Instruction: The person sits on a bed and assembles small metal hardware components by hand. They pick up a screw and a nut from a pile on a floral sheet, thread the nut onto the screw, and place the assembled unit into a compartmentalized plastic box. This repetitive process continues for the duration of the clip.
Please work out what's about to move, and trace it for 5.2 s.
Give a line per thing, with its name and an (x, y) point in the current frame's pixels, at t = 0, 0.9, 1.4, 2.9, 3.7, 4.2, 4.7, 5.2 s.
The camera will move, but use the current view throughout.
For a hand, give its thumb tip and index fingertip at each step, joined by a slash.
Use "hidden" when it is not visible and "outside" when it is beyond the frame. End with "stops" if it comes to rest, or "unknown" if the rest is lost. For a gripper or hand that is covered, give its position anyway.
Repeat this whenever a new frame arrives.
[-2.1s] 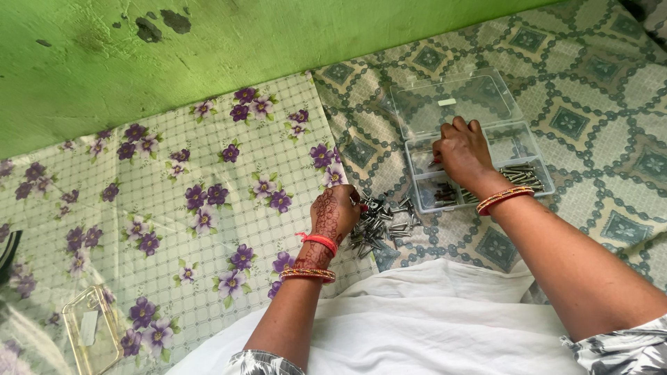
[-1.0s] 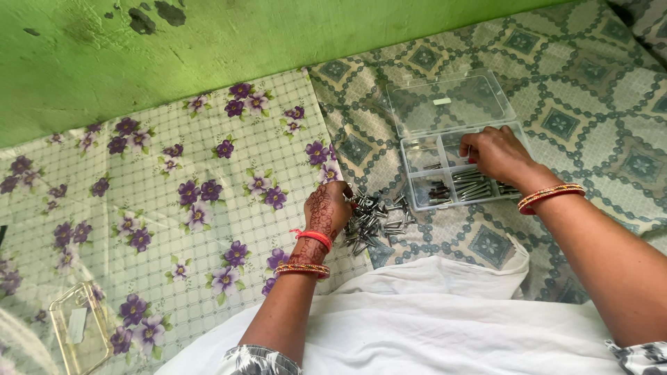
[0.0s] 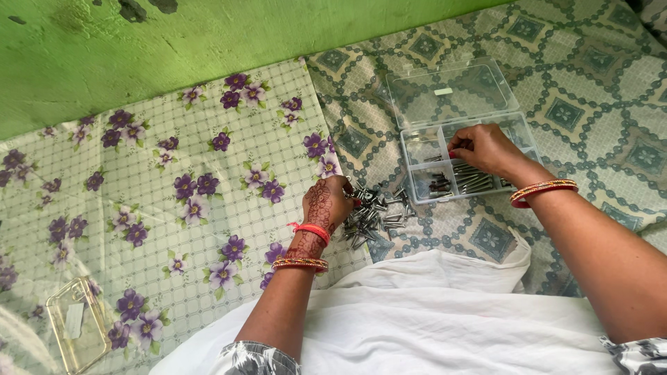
left hand: (361, 203)/(348, 193) (350, 196)/(352, 180) (363, 195)/(364, 185) (413, 180)/(438, 138) (414, 170)/(411, 169) (414, 172)/(412, 169) (409, 172)/(405, 170) (405, 170)/(402, 168)
right hand: (455, 154)/(452, 148) (471, 118)/(459, 107) (407, 220)/(404, 210) (425, 178)/(423, 172) (426, 177)/(420, 163) (431, 175)/(422, 158) (478, 147)/(472, 141) (462, 150)/(457, 146)

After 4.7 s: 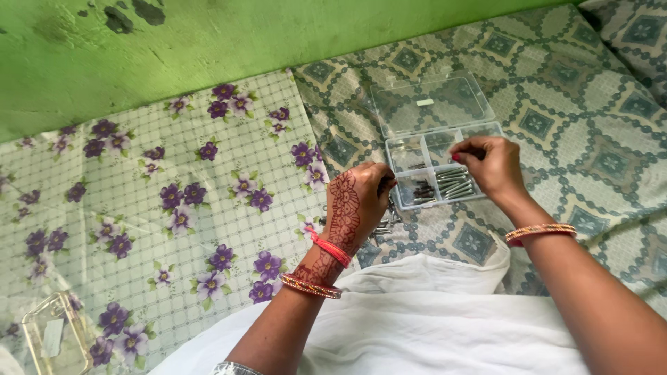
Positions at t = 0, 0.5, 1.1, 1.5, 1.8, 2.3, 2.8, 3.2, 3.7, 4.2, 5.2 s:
left hand: (393, 181)/(389, 179) (390, 179)/(386, 177) (385, 180)/(381, 177) (373, 191)/(371, 193) (369, 200)/(369, 200) (374, 201)/(371, 201) (373, 202)/(370, 200) (377, 215)/(370, 212) (352, 203)/(356, 201) (356, 216)/(356, 216) (397, 176)/(397, 171)
right hand: (459, 155)/(453, 149) (445, 158)/(439, 154) (453, 154)/(442, 149) (460, 157)/(451, 150) (447, 156)/(442, 152) (444, 158)/(441, 158) (454, 166)/(438, 165) (431, 147)/(424, 144) (420, 191)/(410, 185) (419, 183)/(414, 176) (411, 179)/(405, 169)

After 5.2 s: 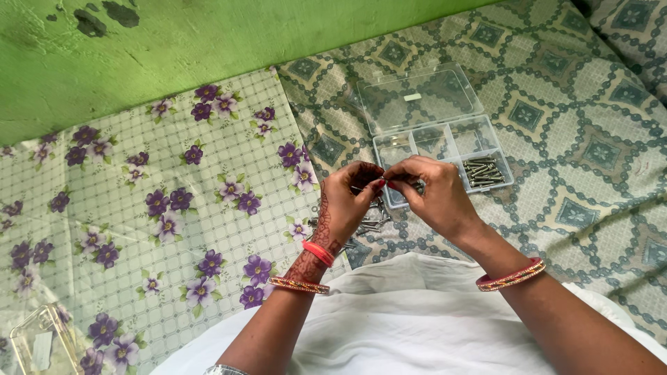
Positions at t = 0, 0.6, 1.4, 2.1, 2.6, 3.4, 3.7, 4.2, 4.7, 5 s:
left hand: (380, 180)/(380, 175) (381, 185)/(381, 180) (380, 187)/(379, 183) (373, 186)/(373, 179) (347, 198)/(345, 195) (325, 207)/(330, 196) (326, 209)/(329, 203) (321, 205)/(322, 202) (376, 169)/(376, 163) (381, 166)/(380, 162)
right hand: (393, 183)/(387, 173) (392, 182)/(390, 178) (391, 183)/(389, 178) (414, 168)/(408, 165) (438, 156)/(438, 152) (404, 185)/(401, 177) (397, 194)/(393, 186) (399, 188)/(394, 180) (387, 182)/(380, 168) (396, 171)/(389, 160)

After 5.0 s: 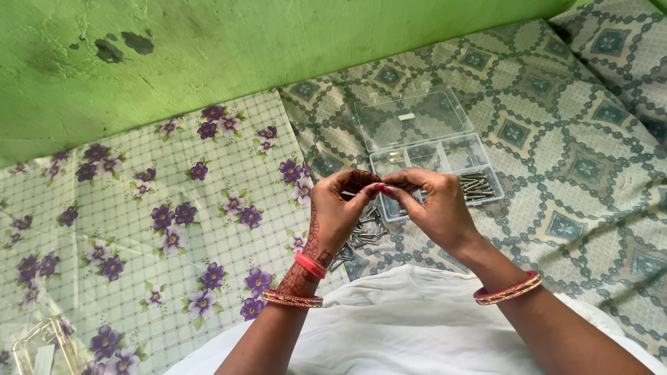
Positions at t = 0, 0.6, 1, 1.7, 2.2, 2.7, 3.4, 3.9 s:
left hand: (377, 185)/(376, 180) (375, 187)/(376, 180) (372, 189)/(374, 180) (374, 185)/(371, 180) (369, 184)/(368, 180) (369, 184)/(365, 182) (369, 184)/(363, 185) (371, 186)/(361, 186)

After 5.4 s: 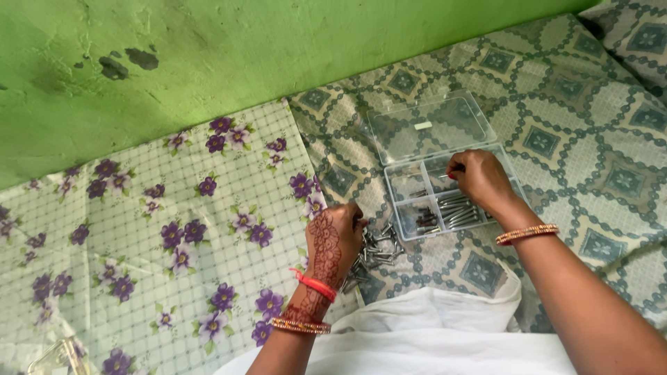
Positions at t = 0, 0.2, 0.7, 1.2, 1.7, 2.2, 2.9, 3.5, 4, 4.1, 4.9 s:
small metal screw: hidden hidden hidden hidden hidden hidden hidden hidden (396, 219) (397, 218) (406, 201)
left hand: (365, 218)/(356, 218) (365, 221)/(357, 222) (367, 221)/(358, 222) (369, 225)/(359, 224) (363, 225)/(357, 224) (364, 226)/(355, 225) (326, 231)/(328, 234) (333, 246)/(330, 245) (391, 223)/(390, 218) (391, 220)/(391, 213) (397, 208)/(398, 196)
right hand: (455, 175)/(451, 172) (451, 170)/(441, 168) (448, 178)/(442, 173) (443, 182)/(439, 178) (452, 182)/(441, 181) (454, 185)/(440, 183) (443, 213)/(438, 203) (432, 216)/(428, 205) (405, 220)/(398, 214) (406, 220)/(400, 212) (421, 204)/(410, 194)

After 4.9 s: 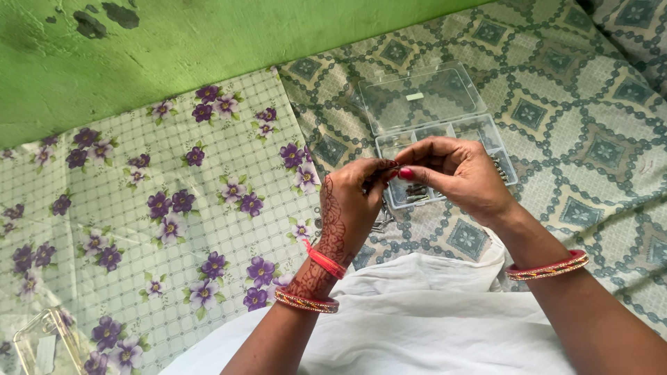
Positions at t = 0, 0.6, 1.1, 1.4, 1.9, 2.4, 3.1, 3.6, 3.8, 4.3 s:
small metal screw: (397, 168) (394, 169) (390, 167) (392, 166) (396, 165) (392, 157) (389, 150) hidden hidden hidden
small metal nut: hidden (398, 167) (395, 166) (394, 165) (414, 149) (434, 132) (436, 132) (399, 163) (398, 172) (394, 179)
left hand: (387, 176)/(389, 163) (388, 175)/(387, 168) (385, 172)/(383, 167) (389, 174)/(385, 167) (389, 170)/(385, 167) (393, 155)/(392, 157) (384, 153)/(387, 148) (338, 242)/(321, 213) (335, 233)/(323, 207) (340, 254)/(326, 207)
right hand: (411, 171)/(401, 161) (407, 169)/(399, 160) (401, 171)/(396, 161) (402, 169)/(396, 159) (417, 157)/(413, 141) (446, 137)/(438, 127) (444, 138)/(437, 131) (406, 168)/(399, 163) (406, 174)/(398, 168) (403, 183)/(395, 175)

